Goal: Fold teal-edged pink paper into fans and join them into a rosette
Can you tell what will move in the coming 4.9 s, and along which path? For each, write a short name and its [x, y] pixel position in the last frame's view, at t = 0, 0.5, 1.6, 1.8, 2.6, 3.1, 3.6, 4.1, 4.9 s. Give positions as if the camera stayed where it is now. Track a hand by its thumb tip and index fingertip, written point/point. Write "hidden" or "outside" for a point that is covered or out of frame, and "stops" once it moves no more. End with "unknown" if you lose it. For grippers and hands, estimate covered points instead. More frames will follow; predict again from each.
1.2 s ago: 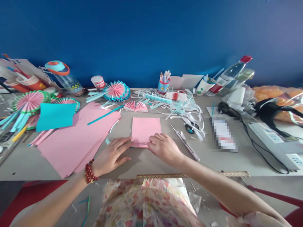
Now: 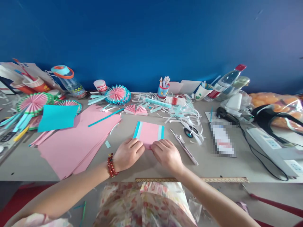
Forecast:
left hand: [141, 148]/[142, 149] [139, 148]/[143, 148] [139, 148]/[141, 148] [139, 148]/[140, 149] [135, 149]/[135, 151] [136, 143]/[134, 146] stops
right hand: [153, 149]/[150, 149] [152, 151]/[150, 149] [157, 150]/[155, 148] [157, 149]/[154, 150] [152, 150]/[151, 150] [152, 144]/[152, 145] [153, 144]/[152, 145] [153, 144]/[152, 145] [159, 145]/[160, 147]

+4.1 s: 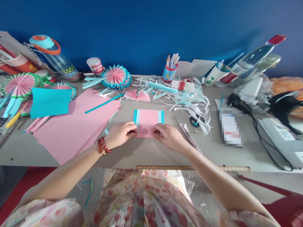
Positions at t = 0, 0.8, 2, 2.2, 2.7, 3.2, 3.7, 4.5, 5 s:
teal-edged pink paper: [149, 123] [148, 123] [148, 123] [149, 123] [148, 124] [149, 123] [148, 123] [155, 122] [152, 136]
left hand: [137, 133]/[134, 135] [136, 132]/[134, 136] [137, 132]/[134, 136] [137, 133]/[134, 136] [132, 134]/[137, 134] [133, 161]/[143, 135] [127, 140]/[131, 127] [140, 132]/[147, 124] [143, 138]/[144, 134]
right hand: [155, 133]/[155, 134] [162, 134]/[163, 136] [160, 135]/[164, 136] [160, 135]/[164, 136] [163, 135]/[160, 136] [164, 145]/[157, 138] [156, 136]/[156, 138] [161, 139]/[162, 137] [162, 137]/[162, 135]

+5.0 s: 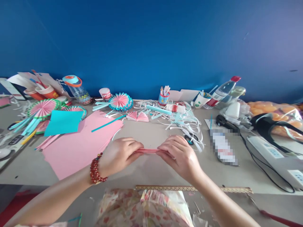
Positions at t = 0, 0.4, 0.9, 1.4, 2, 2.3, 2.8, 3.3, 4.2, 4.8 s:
teal-edged pink paper: [150, 151] [149, 159] [152, 160] [153, 162] [150, 162] [150, 155] [152, 134] [144, 144] stops
left hand: [143, 153]/[144, 150] [143, 155]/[145, 157] [149, 152]/[151, 155] [149, 154]/[151, 159] [140, 151]/[143, 153] [134, 146]/[137, 149] [132, 139]/[139, 138] [136, 163]/[139, 161] [137, 151]/[137, 152] [136, 152]/[134, 154]
right hand: [158, 152]/[158, 150] [158, 155]/[157, 157] [157, 153]/[158, 158] [157, 154]/[157, 159] [162, 152]/[161, 157] [168, 149]/[170, 154] [168, 140]/[163, 138] [155, 160]/[150, 159] [148, 153]/[149, 153] [149, 151]/[150, 152]

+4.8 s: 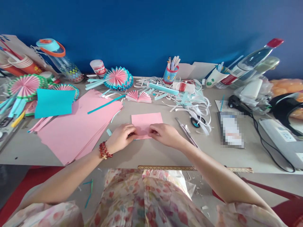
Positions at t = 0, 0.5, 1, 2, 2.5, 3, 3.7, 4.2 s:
left hand: [138, 135]/[136, 137] [139, 135]/[137, 136] [138, 134]/[137, 135] [138, 136]/[138, 136] [136, 136]/[145, 135] [136, 136]/[144, 136] [136, 137]/[148, 137] [134, 136]/[147, 137]
right hand: [152, 133]/[152, 135] [151, 133]/[152, 134] [151, 133]/[151, 133] [151, 133]/[151, 134] [158, 132]/[160, 134] [157, 133]/[159, 135] [161, 133]/[165, 134] [164, 132]/[167, 135]

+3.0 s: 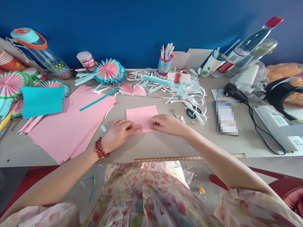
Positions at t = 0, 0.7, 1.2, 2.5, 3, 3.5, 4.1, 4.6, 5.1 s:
teal-edged pink paper: [142, 119] [143, 118] [143, 119] [144, 117] [143, 118] [143, 118] [162, 116] [146, 108] [146, 115]
left hand: [131, 131]/[139, 130] [132, 131]/[144, 131] [130, 130]/[143, 131] [146, 152]/[150, 130] [144, 161]/[147, 132] [127, 135]/[132, 128] [148, 130]/[154, 118] [134, 121]/[144, 115] [138, 128]/[141, 128]
right hand: [153, 126]/[155, 128] [157, 126]/[160, 127] [160, 124]/[163, 127] [154, 142]/[152, 131] [156, 141]/[152, 129] [155, 130]/[154, 131] [157, 132]/[150, 129] [160, 124]/[161, 113] [152, 127]/[149, 127]

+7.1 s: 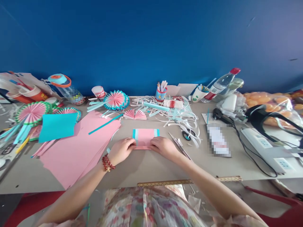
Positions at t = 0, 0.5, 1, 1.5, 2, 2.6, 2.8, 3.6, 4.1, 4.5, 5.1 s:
left hand: [135, 145]/[135, 148] [135, 143]/[135, 145] [135, 142]/[134, 144] [135, 143]/[134, 144] [135, 143]/[134, 145] [135, 143]/[135, 145] [135, 143]/[134, 145] [135, 144]/[134, 145] [135, 143]/[135, 145] [138, 148]/[146, 147] [135, 147]/[146, 146]
right hand: [149, 146]/[153, 147] [147, 143]/[149, 144] [147, 142]/[149, 144] [147, 142]/[148, 143] [147, 143]/[148, 143] [150, 142]/[151, 143] [149, 142]/[151, 143] [150, 143]/[151, 144] [149, 144]/[151, 144] [152, 144]/[155, 145] [159, 143]/[161, 145]

